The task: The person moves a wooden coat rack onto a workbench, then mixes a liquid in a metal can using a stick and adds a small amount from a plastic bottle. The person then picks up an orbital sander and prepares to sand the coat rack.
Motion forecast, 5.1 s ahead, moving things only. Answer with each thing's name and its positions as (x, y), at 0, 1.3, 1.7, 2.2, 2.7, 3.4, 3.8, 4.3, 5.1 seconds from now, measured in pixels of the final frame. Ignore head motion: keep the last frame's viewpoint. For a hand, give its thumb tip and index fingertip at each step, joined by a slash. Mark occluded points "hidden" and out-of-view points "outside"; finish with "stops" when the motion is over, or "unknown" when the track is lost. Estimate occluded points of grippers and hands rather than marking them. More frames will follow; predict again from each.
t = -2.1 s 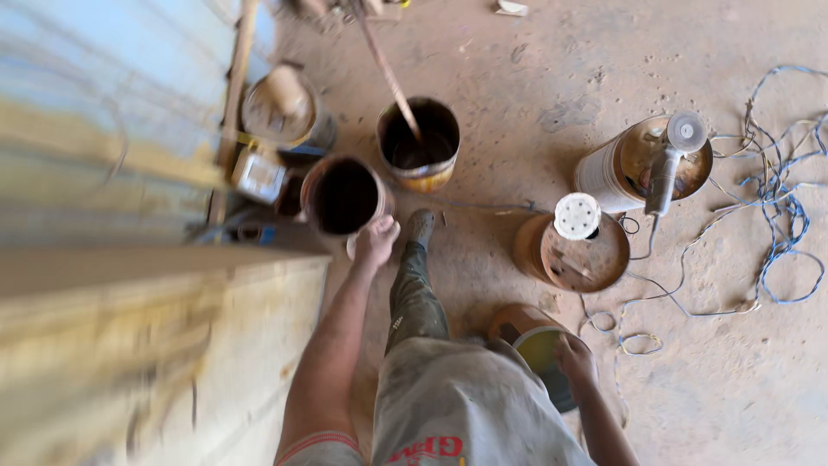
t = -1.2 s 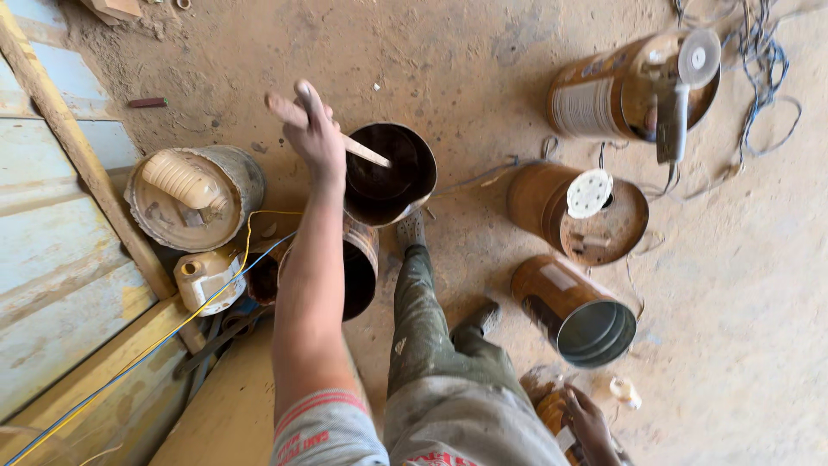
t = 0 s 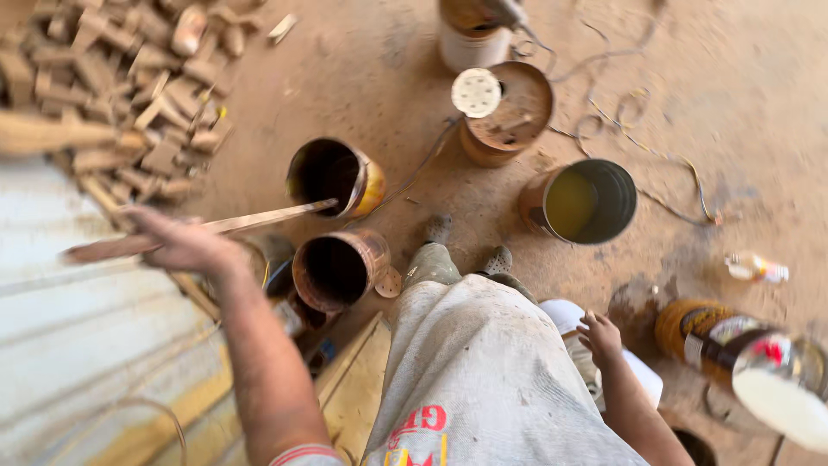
long wooden stirring stick: (207, 229) (564, 215) (547, 192) (540, 174) (549, 161) (539, 195) (555, 227) (567, 215) (559, 176)
left hand: (131, 198)/(146, 211) (556, 217)/(563, 212) (561, 192)/(558, 191) (543, 184)/(541, 184) (551, 164)/(555, 167) (550, 206)/(543, 207) (561, 204)/(556, 210) (566, 192)/(565, 196) (565, 195)/(567, 200)
right hand: (585, 307)/(580, 307) (474, 408)/(471, 404) (440, 383)/(436, 380) (430, 382)/(430, 381) (436, 388)/(435, 386) (437, 375)/(437, 374) (436, 377)/(436, 375) (443, 379)/(442, 378) (446, 378)/(447, 376)

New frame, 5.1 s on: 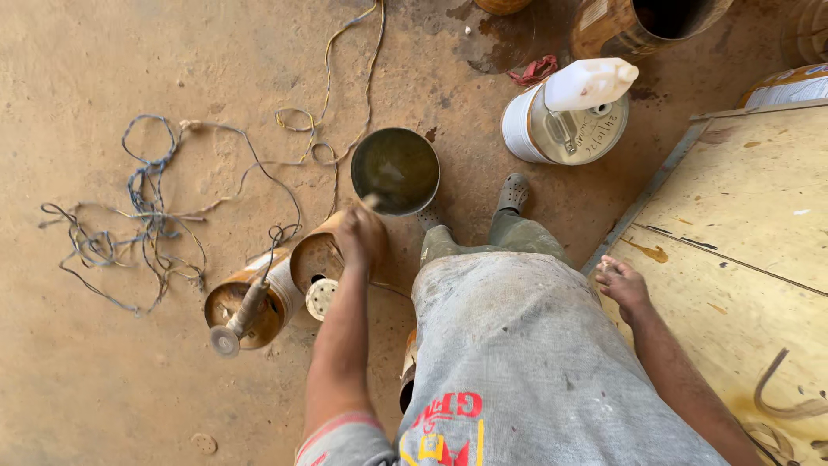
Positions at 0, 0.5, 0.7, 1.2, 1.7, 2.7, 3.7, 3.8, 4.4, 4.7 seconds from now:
long wooden stirring stick: (366, 206) (367, 209) (385, 178) (393, 175) (384, 183) (387, 183) (395, 198) (385, 182) (372, 172) (390, 193)
left hand: (382, 205)/(386, 198) (368, 212)/(375, 210) (372, 206)/(378, 200) (385, 205)/(390, 201) (376, 210)/(380, 205) (389, 205)/(390, 199) (372, 200)/(377, 200) (363, 197)/(370, 194) (366, 183)/(375, 179) (381, 182)/(387, 182)
right hand: (604, 265)/(602, 257) (610, 271)/(608, 265) (607, 271)/(605, 265) (607, 266)/(606, 260) (608, 269)/(607, 264) (601, 266)/(599, 261) (594, 252)/(591, 247) (594, 251)/(591, 244) (603, 241)/(604, 236) (612, 234)/(613, 228)

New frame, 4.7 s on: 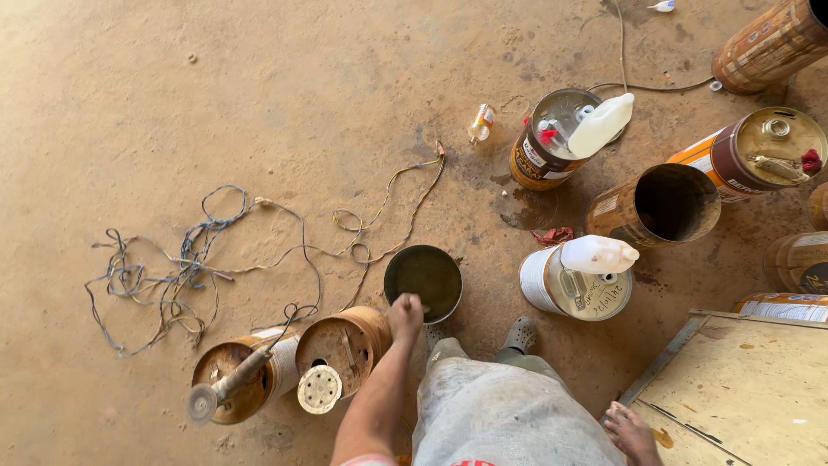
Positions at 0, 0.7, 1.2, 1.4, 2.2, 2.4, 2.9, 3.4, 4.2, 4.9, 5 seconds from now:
long wooden stirring stick: (410, 302) (398, 281) (397, 282) (404, 310) (415, 284) (438, 299) (408, 285) (397, 285) (429, 319) (414, 308) (422, 306)
left hand: (406, 290)/(411, 292) (392, 290)/(399, 287) (390, 295)/(396, 299) (400, 302)/(405, 303) (415, 291)/(418, 289) (429, 305)/(432, 305) (398, 299)/(400, 299) (403, 301)/(403, 294) (416, 319)/(422, 321) (417, 313)/(419, 311) (422, 312)/(424, 309)
right hand: (609, 400)/(609, 395) (601, 401)/(602, 398) (608, 417)/(605, 409) (617, 418)/(615, 411) (616, 420)/(615, 415) (612, 416)/(610, 409) (607, 430)/(604, 422) (602, 426)/(600, 420) (613, 432)/(612, 425) (606, 432)/(606, 426) (605, 430)/(606, 425)

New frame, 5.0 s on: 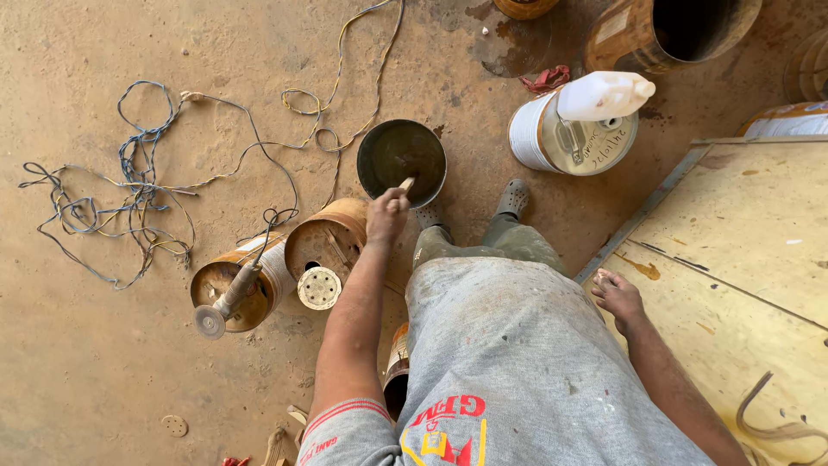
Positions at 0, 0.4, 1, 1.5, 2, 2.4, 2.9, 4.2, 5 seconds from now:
long wooden stirring stick: (402, 190) (405, 181) (377, 193) (375, 181) (381, 193) (377, 174) (411, 200) (379, 218) (379, 218)
white plastic bottle with orange-brown label: (603, 96) (603, 96) (603, 96) (603, 96) (603, 96) (603, 96) (603, 96) (584, 113) (527, 65)
small white bottle cap: (644, 88) (644, 88) (644, 88) (644, 88) (644, 88) (644, 88) (644, 88) (623, 109) (534, 57)
left hand: (403, 197)/(405, 193) (409, 198)/(409, 190) (384, 201)/(382, 198) (362, 197)/(364, 193) (354, 209)/(361, 208) (370, 186)/(374, 182) (403, 206)/(406, 204) (372, 264)/(378, 269) (519, 112)/(530, 89)
right hand: (598, 275)/(598, 269) (598, 275)/(598, 269) (597, 277)/(596, 272) (600, 278)/(600, 273) (599, 274)/(598, 269) (603, 270)/(604, 264) (600, 269)/(601, 265) (593, 112)/(578, 125) (539, 105)/(541, 81)

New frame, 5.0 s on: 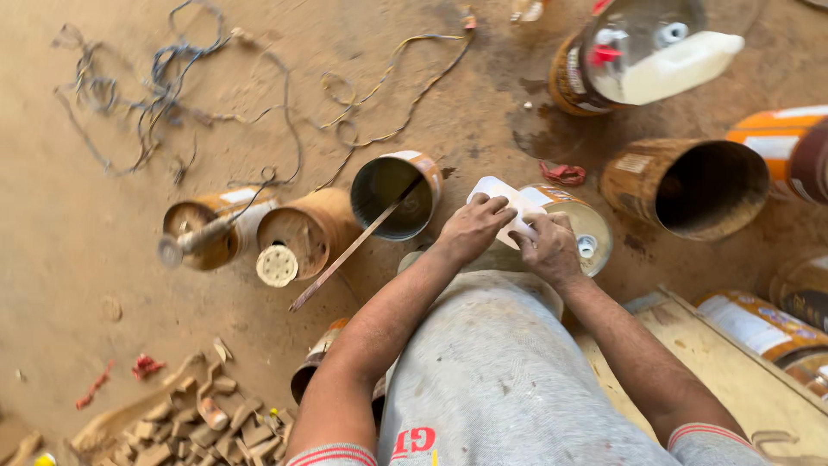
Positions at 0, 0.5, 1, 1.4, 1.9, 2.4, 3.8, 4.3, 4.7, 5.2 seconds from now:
white plastic bottle with orange-brown label: (507, 210) (441, 227) (464, 236) (459, 233) (453, 229) (427, 236) (465, 263) (459, 227) (453, 229) (452, 230)
small white bottle cap: (510, 214) (352, 222) (360, 348) (365, 341) (359, 330) (378, 254) (358, 304) (389, 345) (390, 323) (385, 327)
left hand: (495, 229)/(513, 216) (356, 225)/(361, 222) (361, 341)/(368, 351) (364, 339)/(375, 347) (357, 325)/(364, 332) (373, 260)/(369, 251) (355, 303)/(356, 307) (379, 343)/(386, 349) (377, 324)/(384, 331) (372, 327)/(378, 333)
right hand: (512, 235)/(524, 216) (448, 230)/(444, 211) (432, 207)/(441, 195) (429, 202)/(432, 189) (423, 200)/(434, 190) (429, 229)/(433, 210) (440, 233)/(453, 224) (426, 200)/(435, 180) stops

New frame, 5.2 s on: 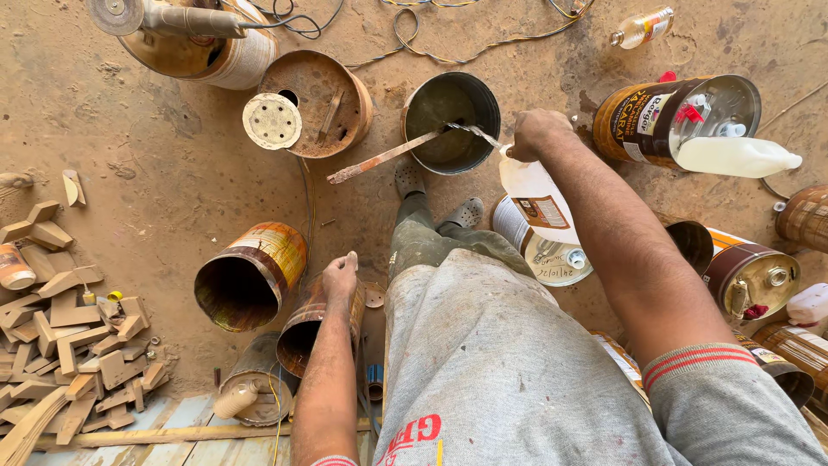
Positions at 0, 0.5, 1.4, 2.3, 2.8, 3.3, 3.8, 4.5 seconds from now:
long wooden stirring stick: (392, 153) (392, 153) (392, 153) (392, 153) (405, 146) (426, 129) (429, 108) (415, 127)
white plastic bottle with orange-brown label: (538, 201) (525, 196) (577, 271) (592, 258) stops
small white bottle cap: (352, 258) (470, 181) hidden hidden (625, 266) stops
left hand: (353, 252)/(351, 261) (475, 194)/(467, 175) (493, 231)/(506, 206) (317, 223)/(306, 220) (359, 149)/(353, 146) (422, 149)/(427, 142) (398, 113)/(406, 112) (420, 130)/(417, 126)
right hand: (509, 156)/(526, 143) (519, 201)/(527, 180) (533, 263)/(553, 252) (556, 268)/(573, 277) (506, 334)/(509, 329) (505, 299)/(508, 294) (482, 333)/(484, 332) (513, 322)/(511, 320)

